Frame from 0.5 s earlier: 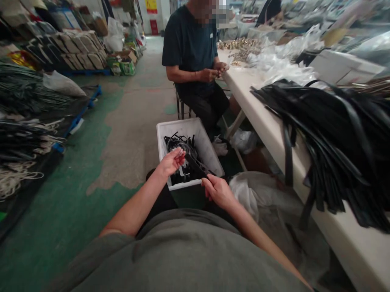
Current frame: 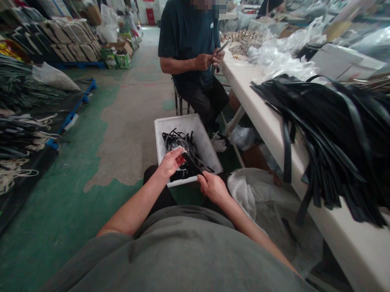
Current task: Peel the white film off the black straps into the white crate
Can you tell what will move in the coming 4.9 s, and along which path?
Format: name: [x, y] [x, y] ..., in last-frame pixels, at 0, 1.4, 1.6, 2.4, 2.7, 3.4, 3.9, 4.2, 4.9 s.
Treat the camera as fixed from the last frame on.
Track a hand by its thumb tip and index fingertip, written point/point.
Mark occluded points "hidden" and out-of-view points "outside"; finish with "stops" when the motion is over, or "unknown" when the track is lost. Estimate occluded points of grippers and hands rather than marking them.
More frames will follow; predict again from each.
black strap: [191, 164] [199, 162] [194, 171] [211, 170] [207, 171] [195, 153] [206, 184] [218, 192] [179, 130]
translucent white film strip: [179, 154] [184, 152] [186, 156] [198, 160] [202, 166] [186, 193] [205, 186] [199, 197] [182, 138]
black strap: hidden hidden hidden hidden [220, 179] [225, 165] [220, 171] [253, 180] [265, 197]
left hand: [182, 147]/[182, 149] [196, 163]/[193, 167] [195, 164]/[191, 166] [206, 166]/[202, 166] [195, 158]/[201, 159] [193, 162]/[196, 161] [212, 192]/[212, 183] [202, 198]/[201, 198] [203, 164]/[201, 161]
right hand: [199, 176]/[203, 185] [204, 170]/[201, 162] [204, 176]/[199, 167] [218, 179]/[214, 166] [214, 177]/[210, 179] [219, 170]/[215, 159] [211, 174]/[211, 179] [236, 179]/[236, 182] [238, 214]/[230, 209]

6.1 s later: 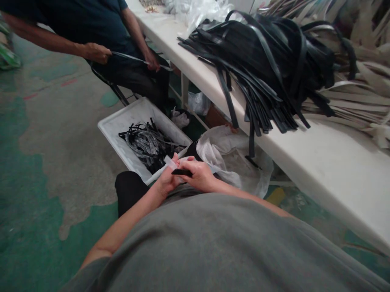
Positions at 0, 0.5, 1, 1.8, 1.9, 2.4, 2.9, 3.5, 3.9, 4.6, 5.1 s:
black strap: [182, 173] [185, 144] [162, 118] [164, 101] [164, 101] [166, 122] [166, 161] [169, 158] [165, 165] [159, 171] [161, 160]
translucent white film strip: [171, 163] [158, 171] [158, 147] [160, 145] [160, 144] [153, 148] [146, 166] [149, 166] [144, 163] [148, 164] [139, 155]
left hand: [178, 154]/[191, 160] [154, 147]/[157, 147] [161, 160]/[164, 159] [164, 182]/[164, 183] [165, 182]/[165, 185] [159, 172]/[162, 175] [153, 164]/[159, 164] [154, 165]/[155, 167] [143, 158]/[145, 161] [155, 163]/[158, 165] [153, 155]/[153, 157]
right hand: [177, 175]/[180, 175] [174, 150]/[173, 152] [154, 127]/[157, 128] [152, 108]/[155, 109] [151, 107]/[154, 108] [154, 124]/[160, 127] [155, 170]/[159, 172] [159, 164]/[166, 165] [162, 169]/[168, 178] [153, 171]/[159, 186] [166, 165]/[157, 152]

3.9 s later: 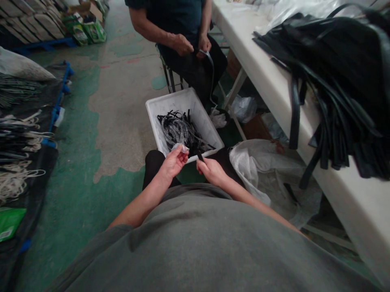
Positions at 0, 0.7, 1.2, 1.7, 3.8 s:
black strap: [200, 159] [194, 162] [199, 152] [202, 145] [182, 151]
translucent white film strip: [181, 149] [186, 152] [180, 140] [181, 141] [190, 166]
left hand: [182, 145]/[182, 148] [193, 153]/[193, 156] [193, 145]/[192, 147] [196, 145]/[196, 149] [167, 114]/[171, 114]
right hand: [197, 161]/[199, 172] [189, 159]/[189, 175] [203, 159]/[198, 144] [210, 151]/[204, 136] [213, 187]/[213, 192]

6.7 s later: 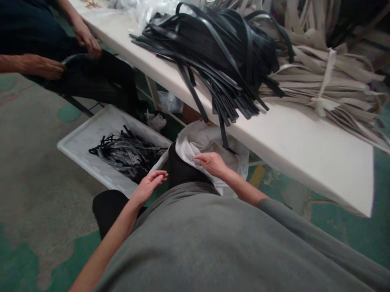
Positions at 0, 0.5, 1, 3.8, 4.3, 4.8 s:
translucent white film strip: hidden [141, 162] [106, 174] hidden [143, 178] [140, 150]
bunch of black straps: hidden hidden hidden [238, 13] hidden [154, 164]
left hand: [163, 175]/[165, 172] [146, 170]/[153, 167] [110, 193]/[119, 188] unknown
right hand: [198, 160]/[192, 159] [126, 109]/[124, 112] unknown

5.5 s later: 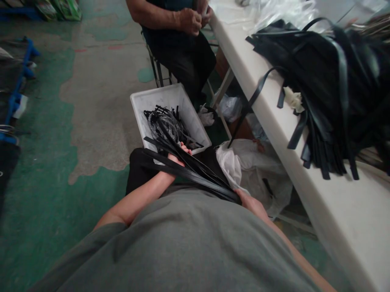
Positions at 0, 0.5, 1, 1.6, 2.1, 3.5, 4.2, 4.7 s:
translucent white film strip: [182, 146] hidden hidden [174, 153] [185, 159] [165, 154] [169, 153] [164, 153]
bunch of black straps: [198, 172] [182, 162] [186, 159] [206, 156] [207, 160] [195, 153] stops
right hand: [235, 206]/[228, 192] [194, 188]/[190, 177] [190, 173]/[188, 172] [204, 178]/[206, 180] [204, 165]/[209, 170] [199, 170]/[203, 171] [197, 172]/[200, 171] [197, 172]/[199, 169]

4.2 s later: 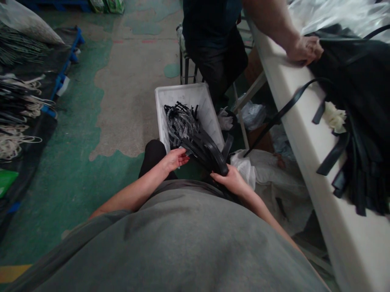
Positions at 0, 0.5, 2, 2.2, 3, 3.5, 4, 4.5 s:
translucent white film strip: [185, 151] [180, 149] [191, 155] [191, 155] [194, 154] [190, 151] [202, 154] [200, 157]
bunch of black straps: [211, 156] [211, 157] [215, 159] [209, 154] [209, 152] [215, 155] [230, 145] [222, 148]
left hand: [187, 150]/[185, 151] [195, 154]/[190, 156] [200, 161]/[198, 163] unknown
right hand: [211, 175]/[214, 174] [211, 175]/[213, 172] [212, 172]/[214, 170] [209, 169]/[210, 167] [209, 167]/[210, 164] [210, 168]/[212, 165] [217, 159]/[217, 154] [213, 163]/[216, 161]

